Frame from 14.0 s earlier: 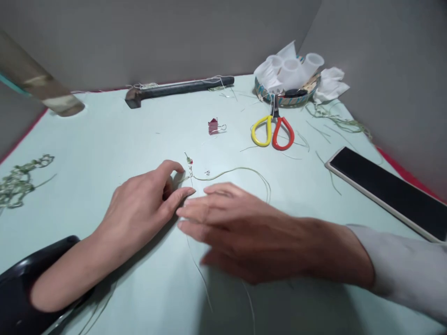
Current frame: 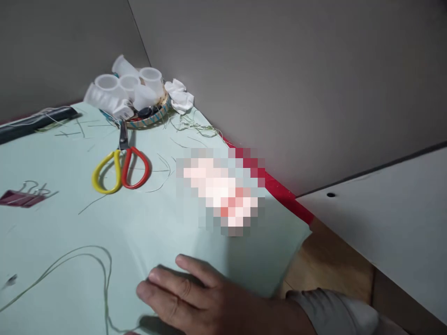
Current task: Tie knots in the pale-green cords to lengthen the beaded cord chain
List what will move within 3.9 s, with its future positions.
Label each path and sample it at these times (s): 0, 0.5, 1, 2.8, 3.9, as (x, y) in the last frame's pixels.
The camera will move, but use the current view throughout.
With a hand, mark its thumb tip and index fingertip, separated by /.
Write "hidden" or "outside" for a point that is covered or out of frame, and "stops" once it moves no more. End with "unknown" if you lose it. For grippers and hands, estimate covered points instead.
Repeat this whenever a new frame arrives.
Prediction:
beaded chain of pale-green cords: (42, 276) (42, 276) (1, 299) (63, 253) (46, 276)

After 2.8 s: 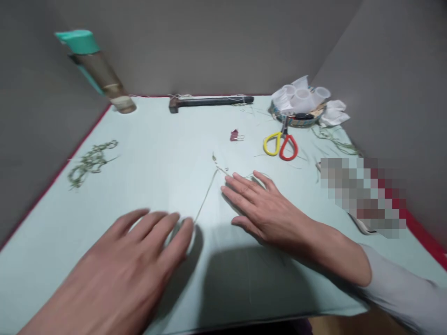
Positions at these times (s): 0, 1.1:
beaded chain of pale-green cords: (217, 168) (210, 174)
right hand: (231, 212)/(220, 190) (223, 259)/(214, 217)

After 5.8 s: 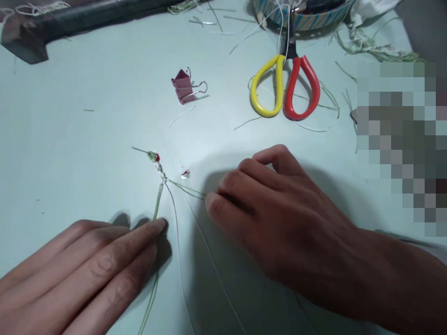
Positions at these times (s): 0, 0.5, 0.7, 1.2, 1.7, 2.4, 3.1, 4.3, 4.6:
beaded chain of pale-green cords: (166, 181) (162, 182) (160, 184) (154, 189) (153, 193) (158, 205) (151, 229) (161, 194) (164, 197)
right hand: (227, 201)/(229, 235) (226, 196)/(231, 232) (226, 195)/(225, 225) (229, 190)/(230, 218) (225, 222)/(224, 247) (193, 305)/(199, 320) (191, 255)/(200, 280) (188, 219)/(182, 227) (195, 213)/(191, 232)

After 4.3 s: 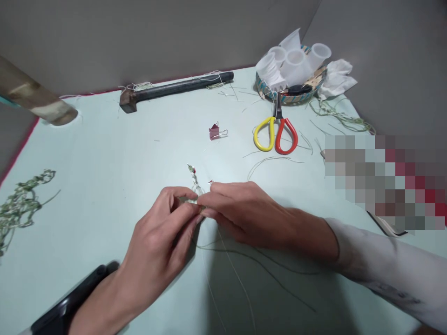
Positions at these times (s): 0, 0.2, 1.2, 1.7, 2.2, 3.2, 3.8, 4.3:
left hand: (195, 215)/(205, 219) (190, 213)/(202, 219) (121, 196)/(147, 201) (198, 209)/(203, 219) (194, 210)/(201, 218) (194, 208)/(202, 202) (203, 231)/(198, 236) (196, 230)/(195, 244)
right hand: (211, 209)/(206, 216) (216, 206)/(212, 219) (216, 206)/(215, 221) (216, 210)/(205, 220) (218, 205)/(207, 216) (218, 207)/(212, 219) (214, 202)/(212, 216) (209, 200)/(207, 214)

